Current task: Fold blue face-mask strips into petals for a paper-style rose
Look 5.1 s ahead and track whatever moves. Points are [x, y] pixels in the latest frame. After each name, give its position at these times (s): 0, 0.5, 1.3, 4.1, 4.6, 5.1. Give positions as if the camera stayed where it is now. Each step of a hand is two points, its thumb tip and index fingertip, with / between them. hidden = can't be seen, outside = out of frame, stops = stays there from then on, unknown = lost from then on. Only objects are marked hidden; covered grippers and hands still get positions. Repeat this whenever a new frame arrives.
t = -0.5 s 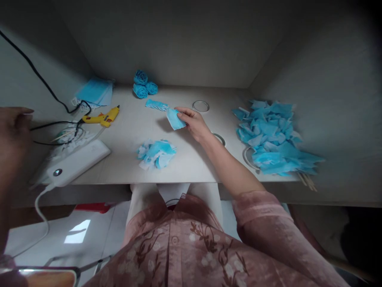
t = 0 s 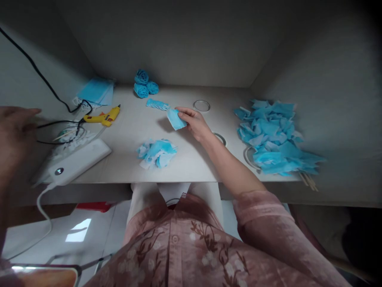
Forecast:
right hand: [177, 113]/[175, 109] [174, 113]/[173, 107] [176, 108]/[173, 114] [180, 110]/[183, 114] [180, 109]/[183, 115] [177, 110]/[179, 115]

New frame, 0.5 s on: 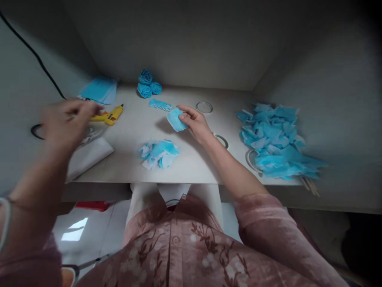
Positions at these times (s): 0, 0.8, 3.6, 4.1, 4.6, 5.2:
left hand: [106, 105]/[111, 110] [177, 122]/[171, 128] unknown
right hand: [178, 114]/[177, 108] [181, 109]/[176, 115] [184, 111]/[186, 115] [183, 111]/[186, 116] [181, 111]/[183, 116] [181, 109]/[182, 114]

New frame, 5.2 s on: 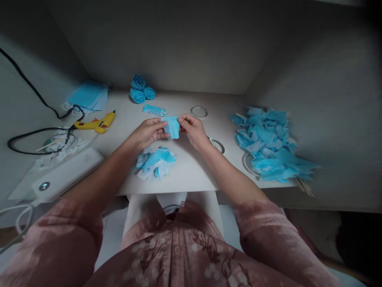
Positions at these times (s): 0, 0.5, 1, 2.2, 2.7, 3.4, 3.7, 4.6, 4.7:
blue face-mask piece with white backing: [172, 127] [169, 126] [169, 124] [165, 119] [170, 120] [163, 119] [164, 120] stops
left hand: [169, 123]/[168, 124] [167, 122]/[166, 124] [167, 119]/[165, 122] [167, 122]/[167, 124] [165, 123]/[167, 119] [164, 123]/[164, 119] [166, 124]/[165, 121] [168, 127]/[167, 117] [167, 126]/[166, 116]
right hand: [176, 116]/[177, 120] [174, 120]/[176, 128] [173, 122]/[173, 121] [167, 130]/[165, 126] [175, 117]/[174, 121] [175, 121]/[175, 112] [168, 128]/[172, 120] [169, 125]/[174, 119] [168, 126]/[173, 115]

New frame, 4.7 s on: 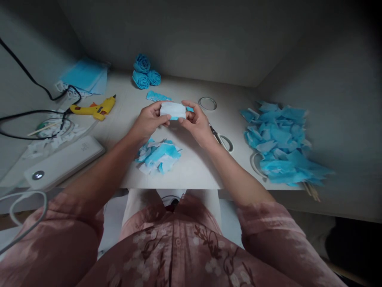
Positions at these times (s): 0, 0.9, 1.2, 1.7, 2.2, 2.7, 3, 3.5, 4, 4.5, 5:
blue face-mask piece with white backing: [173, 111] [175, 107] [173, 109] [174, 113] [174, 110] [176, 113] [177, 114] [178, 114] [178, 114] [178, 125] [175, 124]
left hand: [173, 117]/[173, 105] [176, 113]/[171, 119] [174, 112]/[170, 117] [175, 117]/[169, 123] [176, 116]/[172, 125] [177, 120]/[173, 128] [176, 115]/[172, 124] [176, 114]/[170, 121] [177, 115]/[171, 125] stops
right hand: [175, 117]/[180, 104] [180, 115]/[182, 95] [179, 122]/[180, 94] [176, 124]/[172, 124] [178, 117]/[179, 119] [179, 117]/[179, 109] [178, 118]/[176, 113] [175, 119]/[176, 114] [176, 117]/[177, 118] [179, 115]/[178, 114] [177, 118]/[174, 119]

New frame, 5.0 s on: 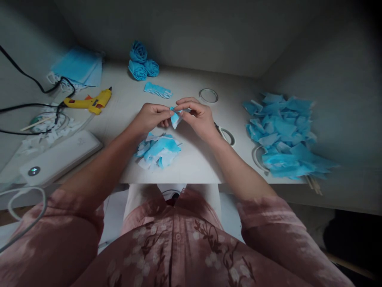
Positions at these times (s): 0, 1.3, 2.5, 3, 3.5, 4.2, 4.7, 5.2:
blue face-mask piece with white backing: [175, 117] [174, 117] [176, 114] [178, 112] [177, 115] [176, 112] [178, 112] [170, 101]
left hand: [174, 113]/[170, 120] [175, 107]/[170, 114] [172, 107]/[170, 113] [173, 101]/[171, 111] [177, 113]/[172, 115] [173, 110]/[169, 113] [178, 110]/[172, 116] [172, 102]/[166, 107]
right hand: [177, 111]/[174, 112] [177, 109]/[174, 109] [173, 111]/[176, 117] [174, 112]/[179, 117] [172, 113]/[179, 119] [175, 107]/[179, 117] [173, 112]/[180, 118] [175, 115]/[172, 100]

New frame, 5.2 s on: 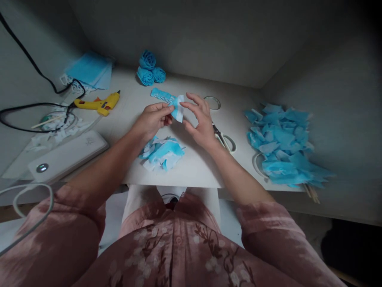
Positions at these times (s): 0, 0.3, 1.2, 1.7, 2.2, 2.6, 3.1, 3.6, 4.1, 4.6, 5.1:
blue face-mask piece with white backing: [177, 107] [181, 108] [182, 110] [183, 113] [183, 113] [180, 113] [180, 120] [180, 118] stops
left hand: [178, 108]/[172, 112] [182, 110]/[173, 114] [183, 113]/[175, 116] [182, 116]/[176, 119] [184, 120]/[179, 120] [182, 117]/[175, 119] [181, 123]/[178, 123] [184, 118]/[178, 120] [184, 117]/[176, 119] [182, 113]/[175, 116] [181, 116]/[176, 119]
right hand: [180, 120]/[178, 106] [179, 119]/[177, 119] [178, 116]/[182, 98] [179, 115]/[182, 99] [180, 116]/[182, 98] [182, 117]/[179, 104] [181, 115]/[182, 116] [184, 116]/[177, 115] [182, 118]/[176, 116] [188, 108]/[182, 114] [184, 111]/[186, 119]

